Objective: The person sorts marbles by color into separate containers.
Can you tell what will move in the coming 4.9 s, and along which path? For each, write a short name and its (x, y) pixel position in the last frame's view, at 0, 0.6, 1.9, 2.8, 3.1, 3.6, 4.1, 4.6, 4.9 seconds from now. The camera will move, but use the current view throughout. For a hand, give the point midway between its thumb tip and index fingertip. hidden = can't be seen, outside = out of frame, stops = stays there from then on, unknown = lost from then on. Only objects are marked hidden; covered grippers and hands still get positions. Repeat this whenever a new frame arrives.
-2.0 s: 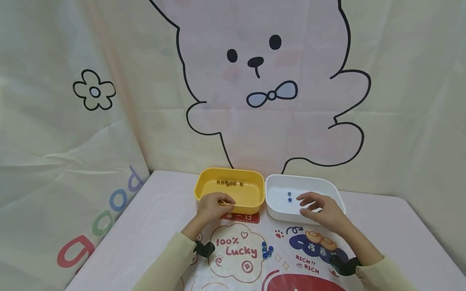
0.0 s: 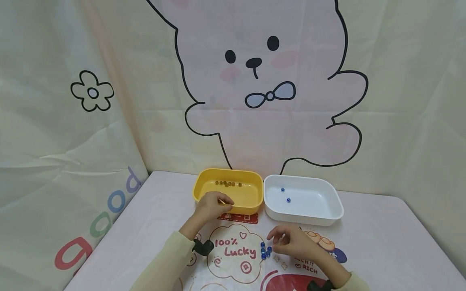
blue marble: (269, 249) (269, 249) (269, 248) (269, 249) (269, 248) (270, 246) (272, 241) (277, 234) (282, 226)
right hand: (273, 245) (271, 248) (270, 250) (271, 252) (271, 251) (272, 250) (275, 245) (279, 236) (283, 229)

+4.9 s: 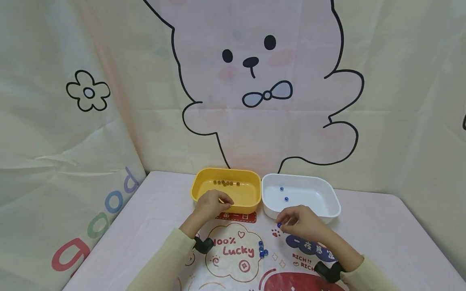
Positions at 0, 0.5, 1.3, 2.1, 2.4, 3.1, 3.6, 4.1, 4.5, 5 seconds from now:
blue marble: (280, 225) (287, 211) (292, 199) (295, 196) (296, 197) (298, 199) (298, 200) hidden hidden hidden
right hand: (281, 228) (290, 214) (296, 201) (299, 199) (301, 200) (302, 202) (302, 203) (301, 198) (299, 198) (294, 208)

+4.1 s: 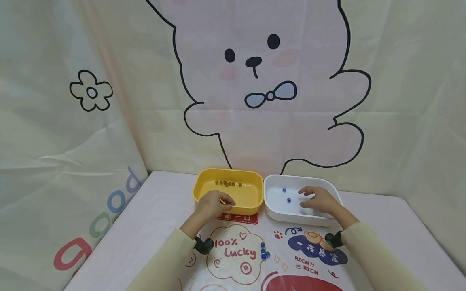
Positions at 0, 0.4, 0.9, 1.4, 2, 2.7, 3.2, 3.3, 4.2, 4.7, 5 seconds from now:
blue marble: (267, 255) (267, 255) (267, 255) (267, 255) (267, 255) (267, 255) (266, 256) (266, 256) (266, 254) (268, 249) (270, 244)
right hand: (304, 201) (302, 201) (296, 212) (285, 231) (273, 250) (268, 259) (269, 261) (269, 260) (269, 259) (271, 252) (272, 247)

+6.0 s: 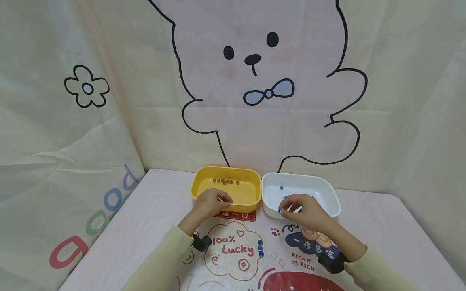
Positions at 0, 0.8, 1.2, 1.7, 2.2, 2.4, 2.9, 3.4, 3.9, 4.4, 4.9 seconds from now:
blue marble: (280, 211) (290, 193) (291, 192) (293, 192) (293, 194) (293, 195) (295, 198) (288, 190) stops
right hand: (284, 213) (293, 195) (296, 194) (298, 194) (297, 196) (297, 197) (299, 200) (299, 198) (298, 197) (299, 199) (293, 205)

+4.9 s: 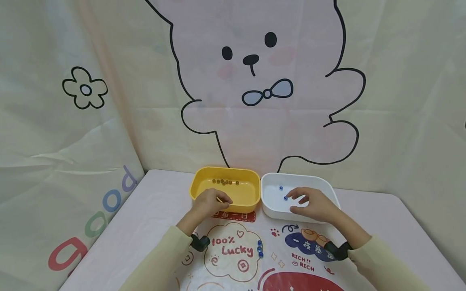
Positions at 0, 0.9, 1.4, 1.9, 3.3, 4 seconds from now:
right hand: (293, 205) (274, 224) (265, 236) (262, 244) (261, 244) (263, 239)

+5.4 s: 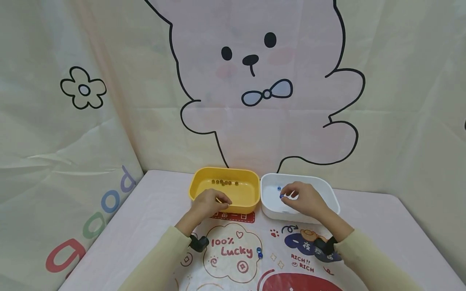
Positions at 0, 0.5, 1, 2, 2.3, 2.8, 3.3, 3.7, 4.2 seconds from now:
blue marble: (281, 196) (287, 191) (289, 191) (292, 199) (292, 198) (289, 193) stops
right hand: (286, 199) (290, 193) (293, 193) (297, 201) (296, 200) (297, 200) (297, 198) (289, 203) (275, 219)

